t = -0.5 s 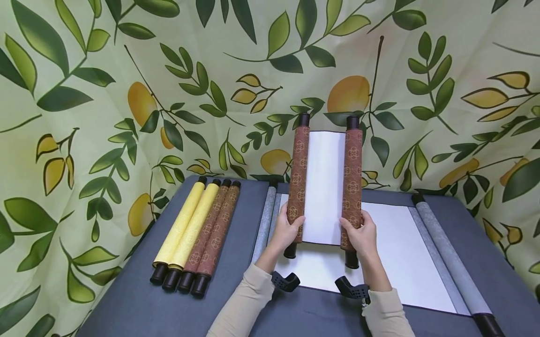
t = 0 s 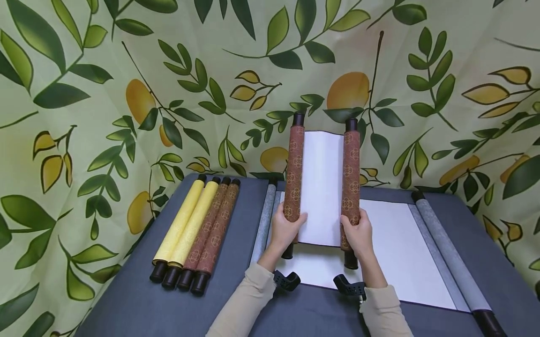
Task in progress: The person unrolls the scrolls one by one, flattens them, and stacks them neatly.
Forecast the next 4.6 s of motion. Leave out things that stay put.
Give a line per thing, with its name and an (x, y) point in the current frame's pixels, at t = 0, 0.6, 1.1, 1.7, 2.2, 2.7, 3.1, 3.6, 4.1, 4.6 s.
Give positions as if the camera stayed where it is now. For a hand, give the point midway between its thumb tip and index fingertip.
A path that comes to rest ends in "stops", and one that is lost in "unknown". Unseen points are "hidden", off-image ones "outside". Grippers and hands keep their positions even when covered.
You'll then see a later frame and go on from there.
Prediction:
left hand: (301, 208) (300, 207) (298, 206) (291, 200) (293, 202) (290, 203) (290, 203) (286, 201) stops
right hand: (352, 212) (356, 216) (357, 213) (366, 213) (367, 214) (371, 216) (373, 212) (377, 211) stops

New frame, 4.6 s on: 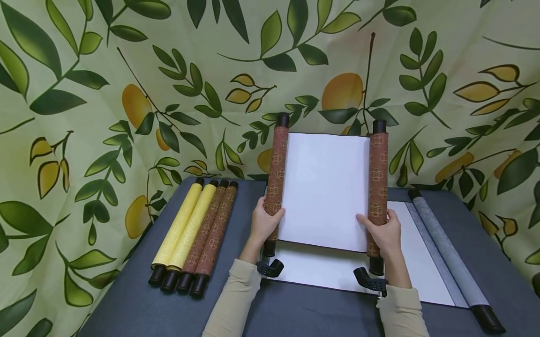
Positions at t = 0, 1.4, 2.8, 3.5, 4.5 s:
left hand: (280, 204) (274, 199) (271, 199) (266, 197) (260, 198)
right hand: (375, 214) (388, 213) (395, 213) (398, 213) (400, 211)

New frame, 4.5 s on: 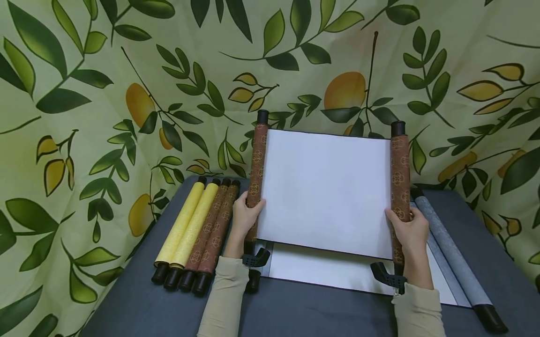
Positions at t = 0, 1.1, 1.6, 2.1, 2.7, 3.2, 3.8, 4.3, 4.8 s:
left hand: (263, 197) (257, 195) (252, 197) (249, 196) (249, 195) (242, 193) (242, 194) (237, 196) (236, 195)
right hand: (402, 210) (408, 206) (409, 207) (411, 206) (415, 204) (422, 202) (419, 206) (424, 210) (426, 210)

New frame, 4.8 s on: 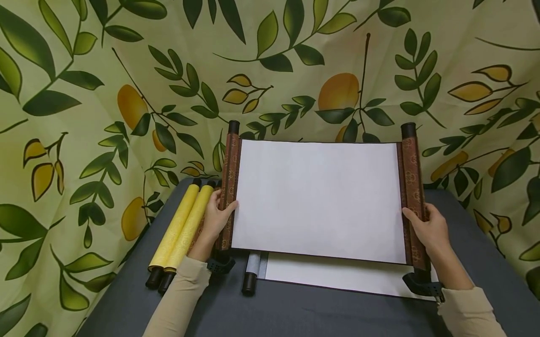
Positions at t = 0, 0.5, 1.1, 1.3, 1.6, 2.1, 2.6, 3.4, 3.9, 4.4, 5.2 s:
red-brown patterned scroll: (320, 198) (323, 196) (327, 202) (330, 206) (331, 213) (331, 225) (331, 233) (333, 236) stops
left hand: (231, 196) (231, 195) (233, 195) (235, 197) (237, 202) (242, 212) (243, 219) (245, 219) (246, 219) (244, 221) (219, 216)
right hand: (419, 209) (429, 208) (440, 208) (443, 211) (442, 215) (437, 225) (432, 233) (430, 236) (432, 238) (434, 239) (368, 228)

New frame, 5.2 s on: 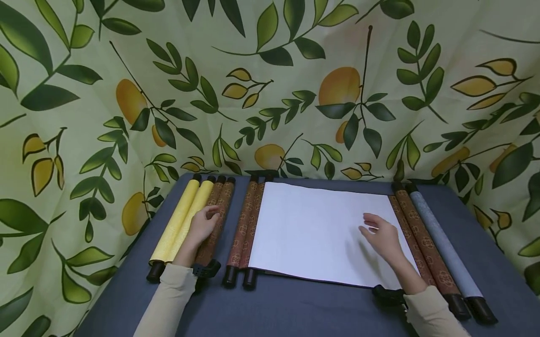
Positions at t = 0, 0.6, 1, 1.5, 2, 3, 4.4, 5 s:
red-brown patterned scroll: (214, 223) (214, 223) (214, 223) (214, 223) (212, 223) (229, 216) (289, 181) (312, 174)
left hand: (219, 212) (199, 219) (203, 221) (204, 222) (204, 221) (226, 222) (287, 192) (309, 193)
right hand: (367, 224) (275, 236) (225, 249) (207, 257) (212, 246) (239, 236) (299, 212) (316, 207)

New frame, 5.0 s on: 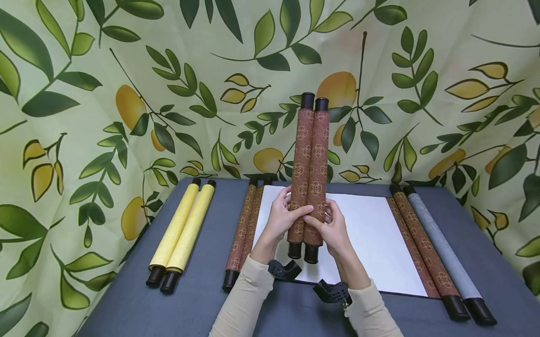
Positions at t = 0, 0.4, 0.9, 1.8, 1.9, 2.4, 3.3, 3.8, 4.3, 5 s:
red-brown patterned scroll: (310, 176) (312, 172) (318, 175) (316, 178) (316, 179) (319, 180) stops
left hand: (307, 196) (310, 194) (308, 193) (307, 195) (306, 195) (305, 195) (297, 193) (302, 196) (299, 198) (296, 195)
right hand: (314, 209) (319, 206) (330, 203) (327, 207) (328, 207) (332, 205) (343, 203) (340, 205) (343, 208) (347, 205)

